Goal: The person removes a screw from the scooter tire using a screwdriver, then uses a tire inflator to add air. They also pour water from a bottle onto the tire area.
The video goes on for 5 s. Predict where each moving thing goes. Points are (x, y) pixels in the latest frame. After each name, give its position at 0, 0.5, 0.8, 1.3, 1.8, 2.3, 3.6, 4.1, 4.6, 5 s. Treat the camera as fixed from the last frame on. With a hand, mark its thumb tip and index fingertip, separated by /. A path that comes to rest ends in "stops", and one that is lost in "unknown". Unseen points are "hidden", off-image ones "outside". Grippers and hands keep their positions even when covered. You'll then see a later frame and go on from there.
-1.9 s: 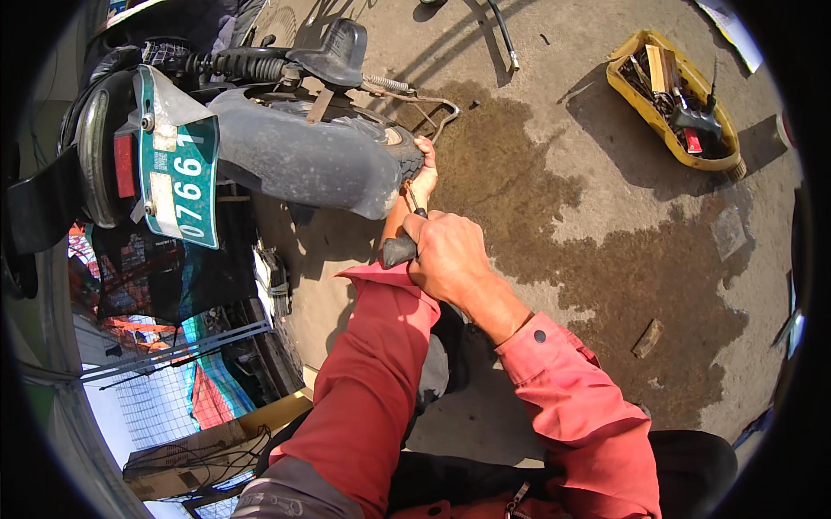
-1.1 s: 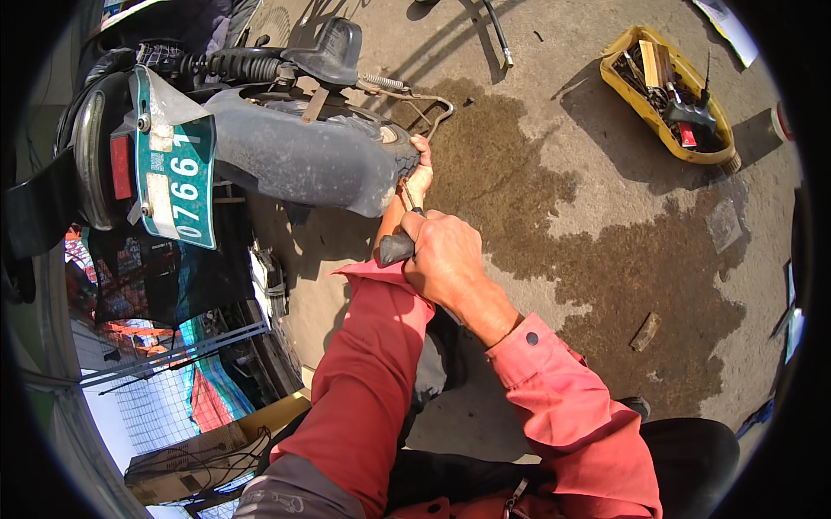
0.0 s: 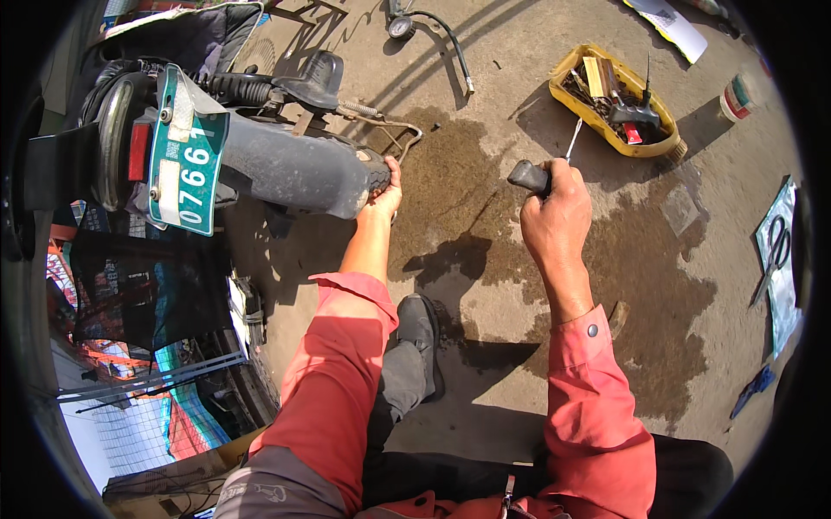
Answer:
black T-handle tire tool: (541, 178) (568, 157) (578, 155) (609, 143) (627, 136) (629, 117) (635, 112) stops
left hand: (358, 170)/(368, 157) (359, 169)/(368, 156) (360, 169)/(369, 156) (359, 168)/(369, 155) (359, 170)/(372, 156) (365, 172)/(381, 160) (453, 219)/(457, 241) (501, 369)/(471, 358) (594, 358)/(577, 335) (632, 355)/(620, 331)
right hand: (547, 192)/(549, 177) (575, 174)/(575, 152) (586, 171)/(588, 147) (612, 161)/(621, 138) (635, 157)/(644, 132) (635, 137)/(642, 111) (536, 120)/(531, 138) (487, 69)/(469, 118) (673, 89)/(667, 112) unknown

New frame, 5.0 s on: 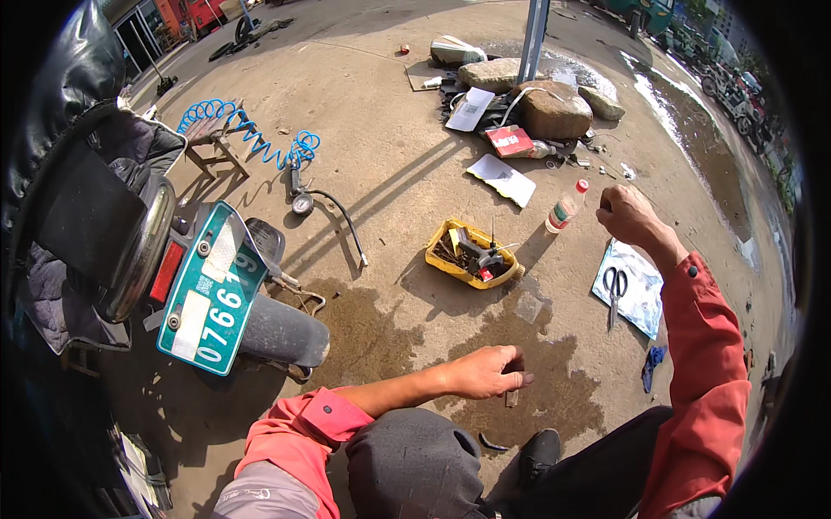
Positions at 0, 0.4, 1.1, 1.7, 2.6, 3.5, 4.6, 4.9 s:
yellow plastic tool tray: (471, 256) (471, 256) (473, 256) (465, 189) (453, 155) stops
tire inflator with gauge and black hose: (303, 204) (303, 204) (303, 204) (303, 204) (308, 205) (368, 248) (376, 273) (375, 262)
left hand: (537, 380)/(522, 379) (519, 379)/(508, 365) (447, 385)/(435, 378) (418, 368)/(409, 378) (436, 398)/(429, 415) (417, 341)/(409, 343) (333, 377)/(343, 384) (318, 371)/(318, 375)
right hand: (608, 212)/(613, 212) (632, 234)/(636, 241) (519, 272)/(527, 285) (502, 206)/(504, 215) (365, 239)/(353, 242) (369, 222)/(389, 225) (321, 321)/(326, 316) (316, 324)/(328, 315)

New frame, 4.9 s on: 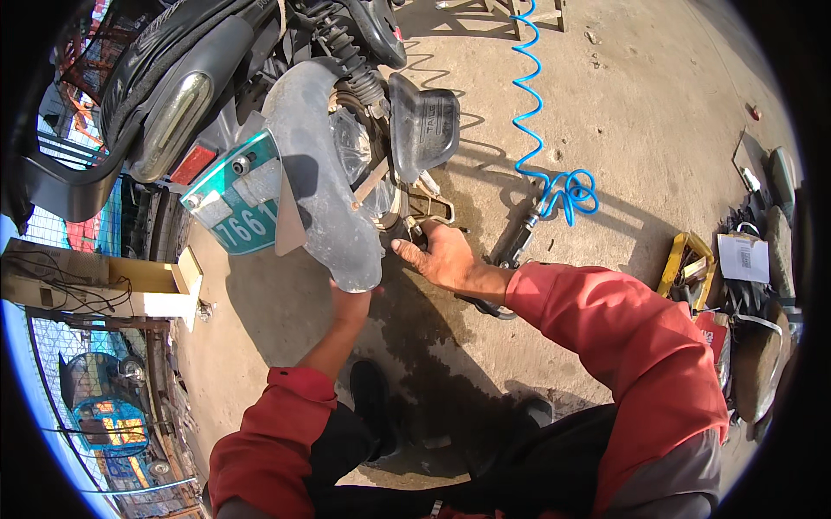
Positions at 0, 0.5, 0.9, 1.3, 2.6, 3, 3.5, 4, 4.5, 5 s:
tire inflator with gauge and black hose: (509, 259) (509, 252) (508, 254) (505, 249) (473, 278) stops
left hand: (368, 264)/(367, 264) (388, 254)/(380, 263) (392, 253)/(383, 257) (388, 257)/(400, 253) (406, 266)/(412, 265) (398, 267)/(408, 265) (376, 256)/(377, 246) (380, 260)/(382, 247) (388, 254)/(384, 242) (388, 250)/(385, 244)
right hand: (394, 247)/(421, 243) (408, 227)/(432, 237) (399, 238)/(422, 237) (391, 248)/(402, 234) (386, 244)/(366, 202) (383, 244)/(356, 208) (384, 237)/(355, 210) (384, 236)/(355, 210) (389, 235)/(361, 209) (387, 241)/(363, 209)

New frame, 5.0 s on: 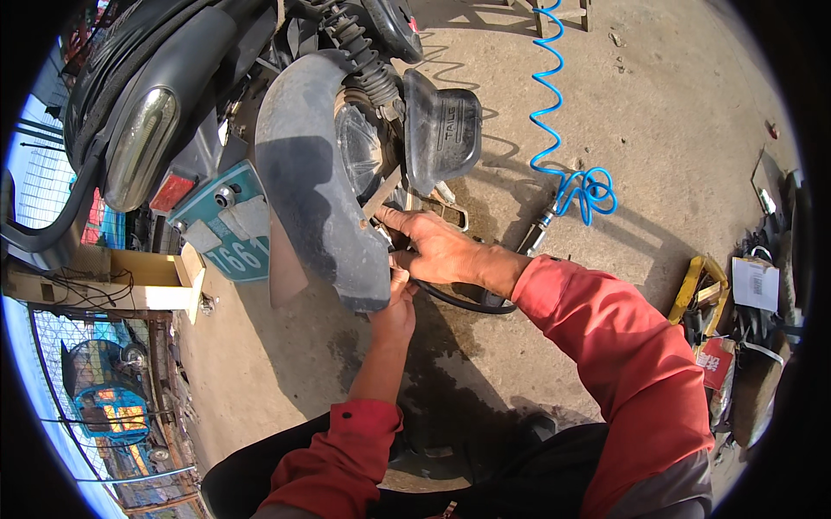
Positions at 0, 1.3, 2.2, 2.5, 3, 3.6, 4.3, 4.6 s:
left hand: (400, 263)/(397, 255) (398, 257)/(410, 261) (399, 256)/(411, 260) (408, 254)/(410, 251) (411, 251)/(414, 245) (417, 250)/(415, 244) stops
right hand: (400, 255)/(375, 219) (545, 256)/(532, 252) (546, 259)/(533, 253) (549, 269)/(531, 251) (553, 268)/(534, 248) stops

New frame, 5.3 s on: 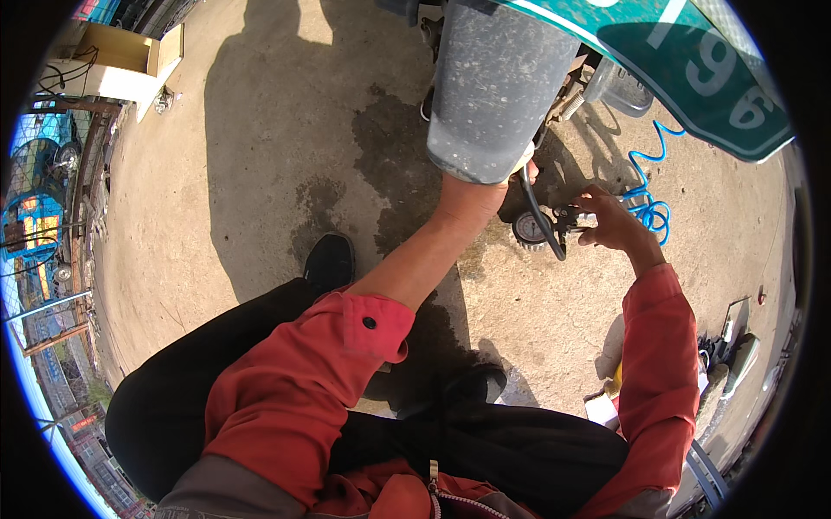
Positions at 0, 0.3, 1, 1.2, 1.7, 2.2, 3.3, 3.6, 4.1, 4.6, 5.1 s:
tire inflator with gauge and black hose: (532, 227) (532, 228) (532, 227) (531, 227) (590, 234) (611, 249) (699, 344) (729, 383) (700, 360) (685, 355) (702, 364)
left hand: (529, 149)/(526, 137) (529, 150)/(526, 139) (528, 147)/(525, 138) (528, 149)/(524, 139) (519, 149)/(511, 137) (507, 143)/(498, 117) (660, 232)/(649, 236) (699, 254)/(689, 246) (656, 291)/(648, 294) (599, 306)/(591, 311) (543, 338)/(537, 329)
right hand: (585, 244)/(573, 204) (583, 243)/(573, 206) (584, 244)/(573, 205) (585, 243)/(572, 204) (555, 180)/(551, 174) (518, 128)/(506, 113) (591, 274)/(594, 266) (729, 276)/(715, 284) (734, 372)/(728, 369) (704, 375)/(699, 374) (563, 188)/(565, 179)

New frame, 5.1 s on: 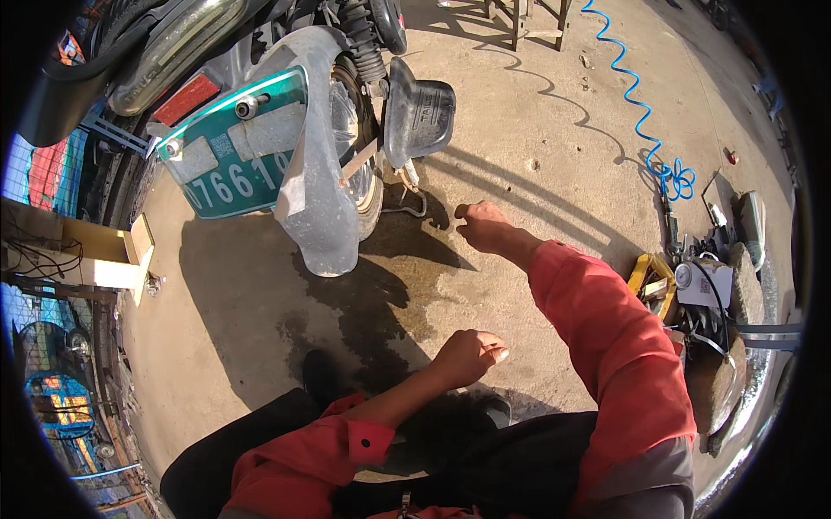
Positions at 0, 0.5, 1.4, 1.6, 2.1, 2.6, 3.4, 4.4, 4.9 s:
left hand: (504, 353)/(499, 349) (423, 382)/(419, 372) (341, 379)/(338, 370) (342, 378)/(340, 371) (339, 377)/(337, 370) (339, 381)/(338, 371) (338, 384)/(338, 374) (341, 380)/(340, 374) (350, 380)/(349, 373)
right hand: (464, 227)/(464, 218) (433, 228)/(431, 226) (349, 199)/(350, 201) (346, 195)/(348, 204) stops

